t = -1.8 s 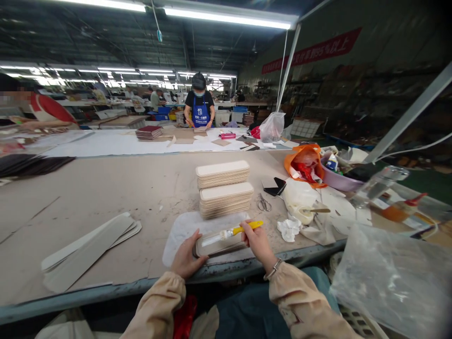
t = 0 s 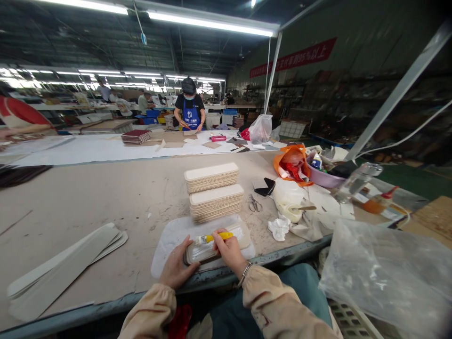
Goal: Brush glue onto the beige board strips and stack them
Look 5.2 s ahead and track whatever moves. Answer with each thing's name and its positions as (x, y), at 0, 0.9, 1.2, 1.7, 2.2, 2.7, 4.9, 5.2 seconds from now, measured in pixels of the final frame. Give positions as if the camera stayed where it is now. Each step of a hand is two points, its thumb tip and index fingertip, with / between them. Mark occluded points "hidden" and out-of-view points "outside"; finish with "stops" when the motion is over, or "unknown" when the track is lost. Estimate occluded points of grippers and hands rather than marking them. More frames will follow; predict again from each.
yellow-handled glue brush: (215, 236) (256, 225) (236, 231) (213, 241) (265, 224) (263, 230) (279, 214) (285, 216)
thin off-white strip: (66, 270) (66, 270) (66, 270) (66, 270) (66, 270) (66, 270) (84, 257) (84, 253)
left hand: (196, 262)/(189, 237) (195, 261)/(189, 237) (195, 262)/(189, 237) (195, 263)/(189, 237) (195, 261)/(189, 238) (195, 261)/(190, 239) (61, 289)/(63, 293) unknown
right hand: (215, 234)/(213, 241) (258, 222)/(255, 224) (237, 228)/(235, 232) (213, 237)/(212, 241) (266, 221)/(262, 226) (263, 227)/(261, 231) (289, 214)/(285, 219) (296, 216)/(291, 220)

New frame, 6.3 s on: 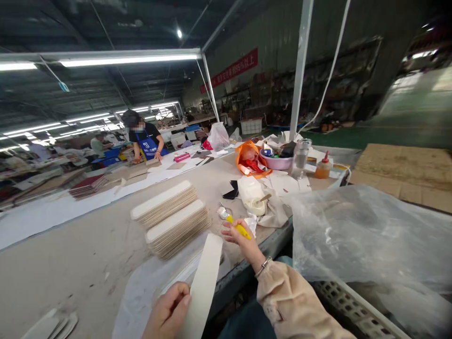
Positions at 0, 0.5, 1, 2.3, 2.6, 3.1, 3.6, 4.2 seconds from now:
yellow-handled glue brush: (234, 224) (230, 229) (222, 228) (222, 232) (221, 234) (220, 233) (221, 227) (227, 226)
beige board strip: (182, 276) (182, 276) (182, 276) (182, 276) (182, 276) (182, 276) (190, 266) (212, 268)
thin off-white strip: (203, 285) (202, 283) (187, 266) (187, 274) (186, 273) (184, 272) (188, 263) (213, 267)
left hand: (188, 295)/(185, 309) (190, 282)/(190, 291) (162, 280)/(159, 278) (161, 291)/(159, 290) (160, 291)/(159, 290) (161, 292)/(159, 288) (193, 260)/(192, 253) (209, 258)/(212, 257)
right hand: (233, 228)/(235, 228) (222, 238)/(229, 232) (215, 238)/(219, 233) (215, 244)/(217, 235) (213, 246)/(216, 238) (214, 246)/(215, 237) (211, 240)/(219, 232) (217, 236)/(226, 230)

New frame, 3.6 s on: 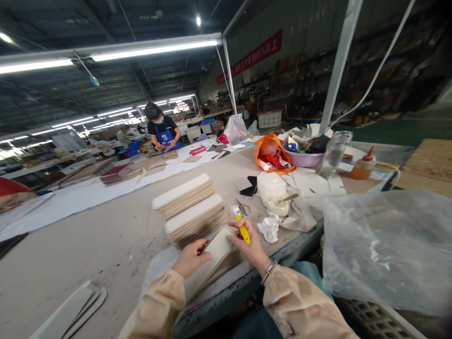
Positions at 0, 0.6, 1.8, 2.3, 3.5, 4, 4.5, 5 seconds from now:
yellow-handled glue brush: (242, 226) (249, 225) (254, 226) (254, 227) (253, 227) (252, 227) (236, 206) (223, 190)
beige board strip: (210, 263) (236, 270) (246, 281) (245, 283) (236, 280) (233, 281) (198, 245) (189, 212)
thin off-white strip: (209, 261) (232, 269) (242, 280) (243, 282) (235, 279) (233, 280) (198, 244) (190, 212)
left hand: (211, 256)/(210, 248) (229, 258)/(232, 256) (247, 318)/(248, 299) (248, 320)/(249, 303) (230, 324)/(230, 313) (227, 322)/(226, 318) (173, 264)/(175, 258) (166, 219)/(163, 220)
right hand: (231, 238)/(240, 230) (238, 234)/(247, 229) (243, 232)/(251, 229) stops

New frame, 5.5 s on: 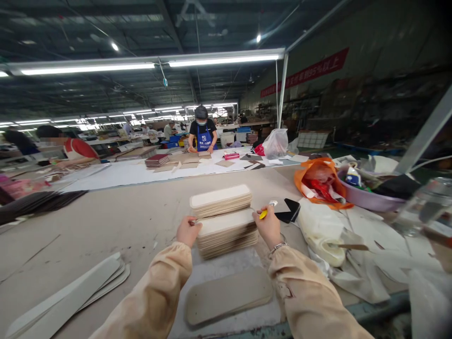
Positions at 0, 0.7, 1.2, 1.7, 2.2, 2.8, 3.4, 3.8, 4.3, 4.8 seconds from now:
yellow-handled glue brush: (266, 212) (293, 249) (268, 272) (217, 293) (241, 283) (266, 275) (224, 295) (259, 284) (268, 279) (228, 302)
left hand: (199, 224)/(195, 220) (190, 239)/(187, 237) (200, 332)/(195, 282) (199, 326)/(193, 282) (198, 323)/(192, 279) stops
right hand: (256, 213)/(262, 210) (281, 250)/(287, 251) (269, 271)/(264, 269) (217, 286)/(213, 293) (239, 278)/(237, 286) (263, 270)/(259, 275) (220, 292)/(217, 299) (257, 279)/(256, 286) (262, 276)/(261, 284) (225, 301)/(223, 306)

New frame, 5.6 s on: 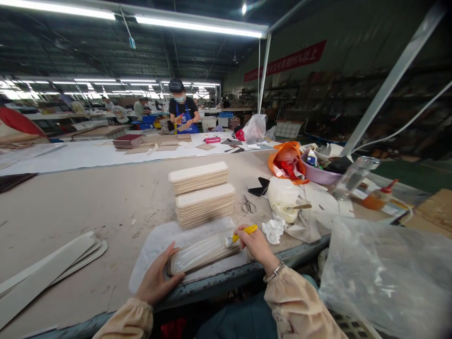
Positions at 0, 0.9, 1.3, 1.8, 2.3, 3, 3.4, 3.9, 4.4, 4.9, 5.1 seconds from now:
yellow-handled glue brush: (240, 234) (229, 234) (194, 252) hidden hidden (263, 213) (251, 218) (252, 222) (242, 226) stops
thin off-white strip: (41, 281) (41, 281) (41, 281) (41, 281) (42, 275) (60, 259) (198, 252) (214, 241) (206, 249) stops
left hand: (179, 271)/(173, 243) (180, 274)/(174, 244) (180, 275)/(172, 243) (152, 263)/(151, 252) (34, 295)/(33, 286) (28, 287)/(33, 281) (186, 253)/(187, 261) (188, 248)/(188, 241) (181, 252)/(176, 250) stops
right hand: (240, 231)/(239, 236) (228, 228)/(226, 234) (192, 247)/(191, 252) unknown

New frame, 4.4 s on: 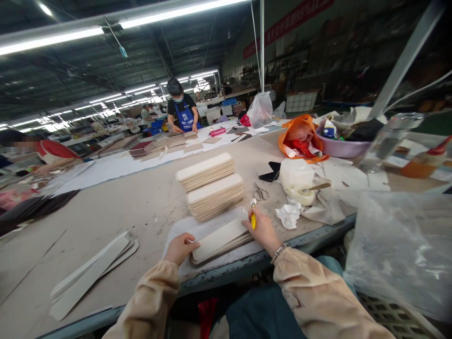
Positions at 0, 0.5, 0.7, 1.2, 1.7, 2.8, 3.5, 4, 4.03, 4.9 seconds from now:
yellow-handled glue brush: (253, 215) (253, 213) (256, 214) (255, 213) (252, 214) (268, 203) (271, 201) (270, 202) (269, 200) (245, 169)
beige board strip: (222, 244) (222, 244) (222, 244) (222, 244) (222, 244) (245, 248) (249, 244) (247, 247) (246, 246) (209, 188)
thin off-white strip: (220, 239) (220, 240) (220, 241) (219, 240) (219, 240) (243, 248) (248, 244) (246, 247) (246, 246) (210, 187)
left hand: (198, 244)/(194, 242) (198, 245)/(195, 244) (197, 245)/(196, 243) (197, 245)/(197, 243) (197, 245)/(197, 243) (245, 241)/(245, 244) (244, 277)/(243, 253) (239, 276)/(241, 260) (239, 276)/(242, 260) (187, 192)/(181, 189)
right hand: (246, 221)/(249, 218) (247, 225)/(250, 217) (248, 225)/(251, 216) (248, 225)/(250, 216) (248, 225)/(248, 216) (256, 210)/(265, 206) (261, 207)/(269, 203) (260, 207)/(268, 205) (260, 207)/(267, 205) (236, 173)/(242, 169)

